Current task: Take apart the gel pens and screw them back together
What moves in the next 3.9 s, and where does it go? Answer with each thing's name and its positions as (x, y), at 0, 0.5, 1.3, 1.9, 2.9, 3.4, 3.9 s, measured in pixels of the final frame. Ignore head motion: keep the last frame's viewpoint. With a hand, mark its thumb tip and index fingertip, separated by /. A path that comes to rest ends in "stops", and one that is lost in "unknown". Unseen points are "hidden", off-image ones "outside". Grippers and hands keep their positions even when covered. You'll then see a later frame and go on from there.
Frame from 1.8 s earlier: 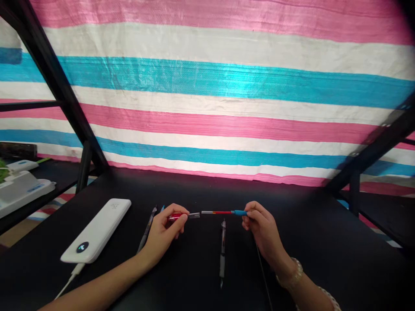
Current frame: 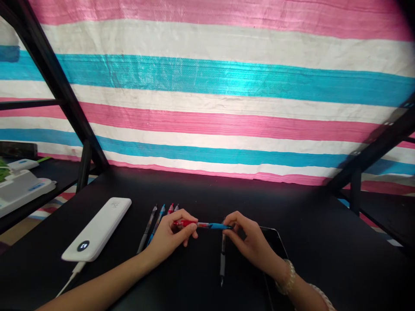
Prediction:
red gel pen with blue grip: (204, 225) (203, 225) (202, 227) (204, 229) (194, 221) (190, 237) (189, 241)
left hand: (197, 223)/(196, 224) (197, 223)/(196, 224) (199, 225)/(197, 225) (199, 228)/(199, 227) (193, 215)/(195, 210) (194, 216)/(192, 198) (195, 219)/(194, 204)
right hand: (225, 228)/(224, 228) (224, 228)/(223, 231) (223, 229)/(225, 240) (223, 228)/(230, 241) (219, 236)/(224, 249) stops

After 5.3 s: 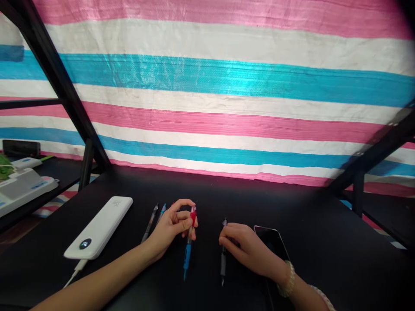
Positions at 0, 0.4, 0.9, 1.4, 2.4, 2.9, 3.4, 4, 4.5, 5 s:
red gel pen with blue grip: (189, 240) (180, 220) (176, 229) (172, 233) (184, 206) stops
black gel pen with gray grip: (224, 251) (224, 251) (224, 251) (222, 251) (213, 254) (212, 254) (210, 243) (212, 221) (209, 222) (208, 219)
left hand: (197, 217)/(195, 206) (184, 199)/(180, 188) (185, 210)/(188, 198) (180, 215)/(186, 207) (203, 251)/(215, 246) (208, 257)/(218, 262) (206, 243)/(209, 236) (196, 223)/(200, 222) (196, 218)/(196, 217) (195, 216)/(195, 215)
right hand: (220, 237)/(225, 249) (220, 238)/(226, 249) (220, 239)/(225, 249) (229, 247)/(220, 249) (220, 247)/(216, 251) (218, 253)/(216, 255) (217, 241)/(223, 258) (226, 223)/(224, 229) (228, 216)/(235, 236) (227, 218)/(230, 228)

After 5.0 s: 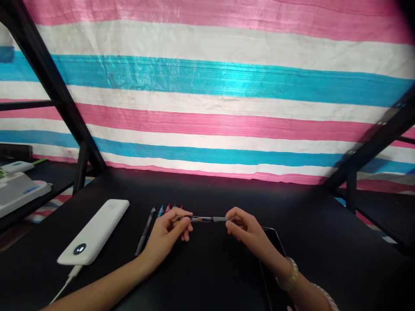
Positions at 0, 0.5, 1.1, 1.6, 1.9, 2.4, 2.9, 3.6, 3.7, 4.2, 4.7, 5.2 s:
left hand: (192, 217)/(192, 217) (191, 217)/(192, 217) (192, 217)/(192, 218) (190, 216)/(191, 218) (187, 215)/(189, 219) (184, 212)/(187, 216) (185, 212)/(187, 217) (190, 215)/(191, 219) stops
right hand: (224, 218)/(228, 228) (226, 215)/(229, 231) (226, 216)/(228, 231) (223, 223)/(227, 227) (231, 221)/(234, 221) (237, 220)/(239, 219) (236, 220)/(239, 220) (220, 228)/(224, 227) (220, 227)/(225, 227) (224, 227)/(223, 221) (224, 224)/(223, 227) (223, 227)/(222, 221)

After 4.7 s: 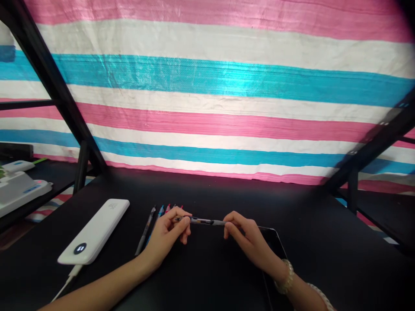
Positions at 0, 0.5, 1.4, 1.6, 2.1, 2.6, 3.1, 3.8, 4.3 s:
black gel pen with gray grip: (204, 221) (204, 222) (205, 226) (205, 227) (202, 229) (194, 241) (189, 246) (187, 248) (186, 248)
left hand: (192, 216)/(191, 220) (190, 216)/(191, 220) (193, 222)/(193, 223) (194, 221)/(193, 223) (191, 215)/(191, 215) (191, 213)/(192, 209) stops
right hand: (224, 224)/(224, 227) (223, 227)/(223, 221) (224, 224)/(235, 240) (223, 224)/(235, 241) (218, 239)/(224, 256) (220, 234)/(223, 250) (218, 240)/(224, 252) stops

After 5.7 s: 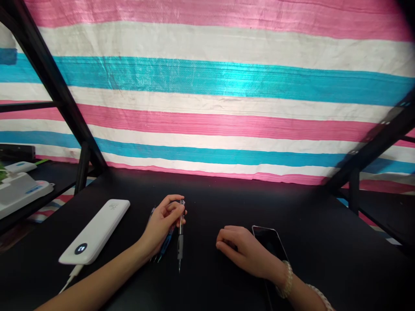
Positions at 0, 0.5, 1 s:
left hand: (187, 205)/(184, 200) (184, 201)/(183, 196) (187, 214)/(190, 206)

